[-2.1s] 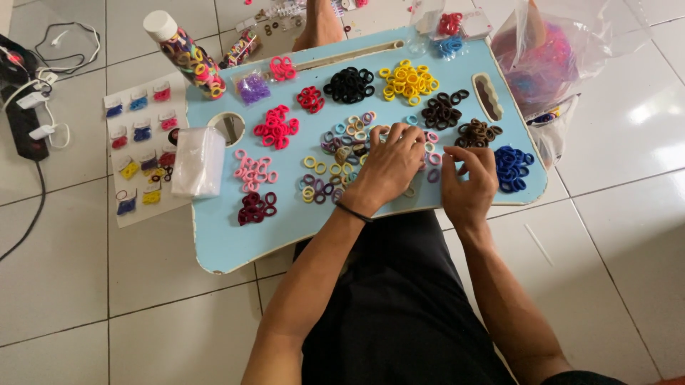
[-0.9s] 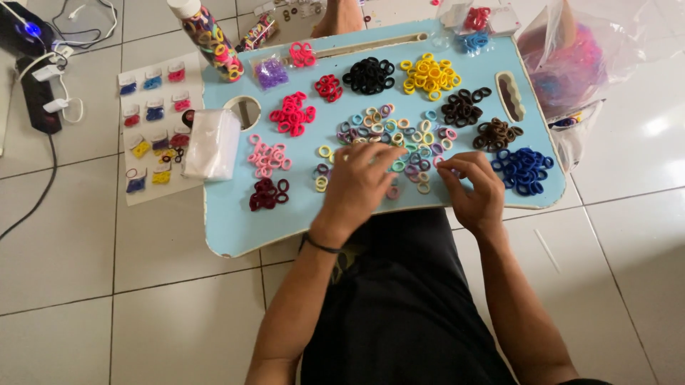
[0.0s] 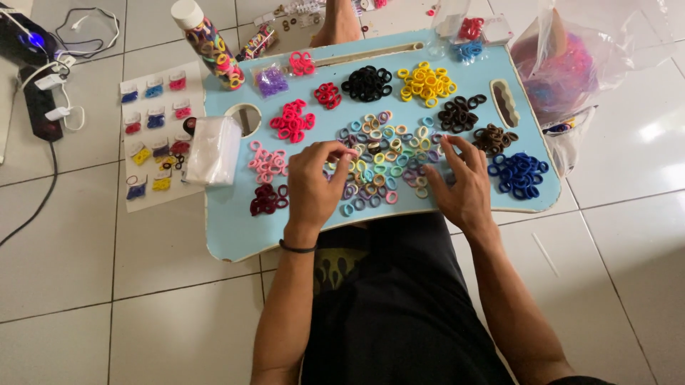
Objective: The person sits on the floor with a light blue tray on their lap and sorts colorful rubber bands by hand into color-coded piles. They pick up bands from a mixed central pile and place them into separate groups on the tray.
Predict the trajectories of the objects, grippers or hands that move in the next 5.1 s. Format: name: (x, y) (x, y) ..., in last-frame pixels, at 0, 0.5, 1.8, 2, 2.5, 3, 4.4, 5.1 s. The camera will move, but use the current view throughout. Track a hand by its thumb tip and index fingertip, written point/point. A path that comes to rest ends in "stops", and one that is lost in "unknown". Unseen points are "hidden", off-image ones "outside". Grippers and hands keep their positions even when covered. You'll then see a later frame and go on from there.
light pink rubber band: (352, 154) (426, 164) hidden hidden hidden hidden hidden hidden
light pink rubber band: (391, 197) (391, 197) (391, 197) (391, 197) (411, 181) hidden hidden hidden
left hand: (352, 155)/(351, 152) (424, 168)/(425, 166) (354, 208)/(353, 180) (385, 210)/(381, 199) (403, 182)/(397, 182) (410, 183)/(409, 183) (252, 158)/(251, 155) (426, 221)/(424, 189)
right hand: (427, 167)/(441, 139) (454, 198)/(440, 164) (449, 177)/(444, 163) (447, 177)/(443, 164) (416, 189)/(421, 177) (425, 176)/(426, 170) (432, 176)/(431, 170) (461, 166)/(450, 163)

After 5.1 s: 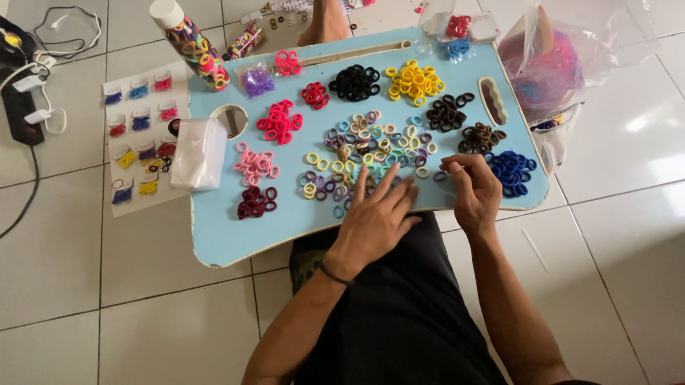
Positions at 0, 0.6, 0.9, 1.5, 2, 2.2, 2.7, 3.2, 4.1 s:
pile of mixed pastel rubber bands: (369, 153) (369, 153) (369, 153) (369, 153) (375, 155) (380, 151) (377, 150) (369, 151) (350, 151)
left hand: (421, 218)/(419, 185) (318, 185)/(319, 165) (312, 187)/(315, 171) (338, 190)/(336, 183) (383, 197)/(359, 140) (379, 177)/(367, 142) (325, 162)/(340, 139) (304, 156)/(312, 140) (312, 157)/(314, 139)
right hand: (455, 162)/(444, 159) (443, 170)/(437, 160) (422, 180)/(414, 172) (423, 178)/(418, 174) (422, 177)/(417, 172) (421, 178)/(418, 172) (424, 176)/(421, 170) (443, 162)/(442, 149) (367, 159)/(360, 140)

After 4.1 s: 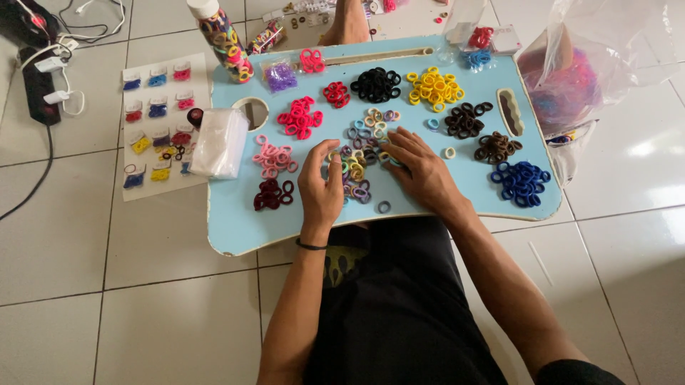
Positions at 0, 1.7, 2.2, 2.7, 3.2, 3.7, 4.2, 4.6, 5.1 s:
left hand: (333, 158)/(336, 141) (534, 359)/(548, 341) unknown
right hand: (384, 164)/(379, 145) (424, 143)/(420, 126) (422, 147)/(418, 130) (424, 147)/(421, 131) stops

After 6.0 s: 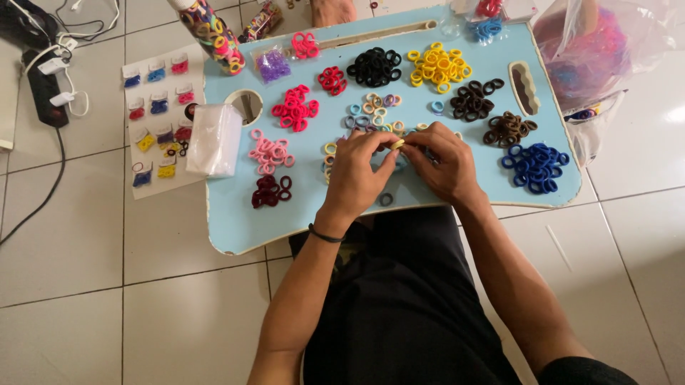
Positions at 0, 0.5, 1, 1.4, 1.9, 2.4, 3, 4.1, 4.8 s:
pale yellow rubber band: (397, 144) (398, 145) (404, 155) (351, 171) (223, 221) (209, 221) stops
pale yellow rubber band: hidden hidden hidden hidden (326, 150) (326, 150) (332, 148) (232, 220) (232, 220)
left hand: (398, 151)/(399, 141) (400, 146)/(397, 144) (404, 157)/(398, 156) (346, 168)/(352, 167) (221, 219)/(219, 218) (294, 176)/(295, 170) (334, 150)/(327, 148) (309, 187)/(304, 179) (319, 169)/(319, 163)
right hand: (402, 146)/(405, 141) (399, 149)/(403, 141) (407, 152)/(409, 152) (405, 155)/(408, 146) (401, 153)/(404, 144) (406, 150)/(407, 142) (408, 148)/(409, 140) (407, 146)/(407, 138) (415, 135)/(415, 130)

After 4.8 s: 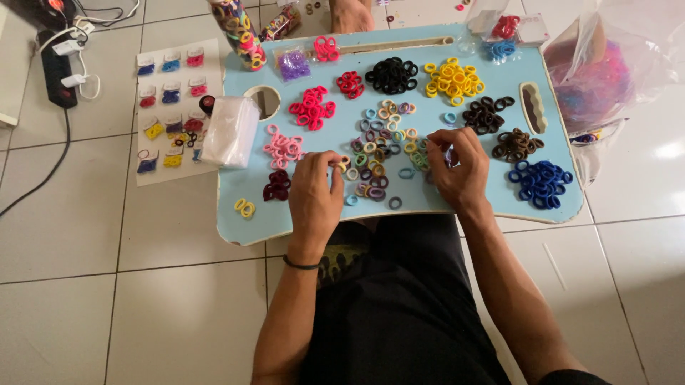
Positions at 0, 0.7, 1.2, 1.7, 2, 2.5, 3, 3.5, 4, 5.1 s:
pale yellow rubber band: (342, 166) (220, 196) (230, 201) (242, 207) stops
pale yellow rubber band: hidden (407, 145) (406, 147) (409, 147) (419, 195) (408, 184) (374, 173) (378, 174) (393, 151) (416, 151)
left hand: (336, 167)/(338, 162) (220, 199)/(218, 196) (284, 181)/(286, 171) (396, 160)/(395, 157) (404, 187)/(403, 178) (405, 180)/(400, 180) (370, 172)/(367, 170) (374, 172)/(372, 169) (391, 152)/(390, 146) (417, 158)/(411, 145)
right hand: (431, 142)/(432, 138) (411, 148)/(416, 147) (412, 148)/(415, 143) (416, 149)/(423, 146) (428, 137)/(427, 136) (402, 147)/(407, 138) (396, 153)/(407, 149) (406, 150)/(409, 152) (409, 150)/(410, 149) (419, 150)/(421, 148)

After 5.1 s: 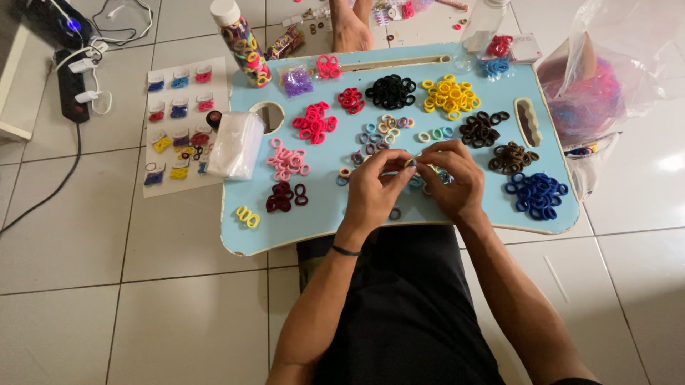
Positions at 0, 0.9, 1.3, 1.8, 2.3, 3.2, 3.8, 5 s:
pale yellow rubber band: (412, 161) (412, 160) (421, 154) (395, 157) (231, 229) (237, 229) stops
purple rubber band: hidden hidden hidden hidden (375, 207) (375, 207) (376, 188) (401, 186)
left hand: (413, 169)/(407, 156) (408, 158)/(410, 150) (411, 159)/(412, 145) (389, 158)/(389, 151) (228, 226)/(229, 220) (355, 211)/(351, 197) (375, 191)/(374, 185) (354, 153)/(355, 151)
right hand: (415, 161)/(417, 159) (416, 158)/(417, 154) (427, 153)/(429, 151) (431, 159)/(429, 150) (424, 165)/(427, 152) (462, 151)/(446, 149) (452, 153)/(443, 150) (451, 153)/(444, 152)

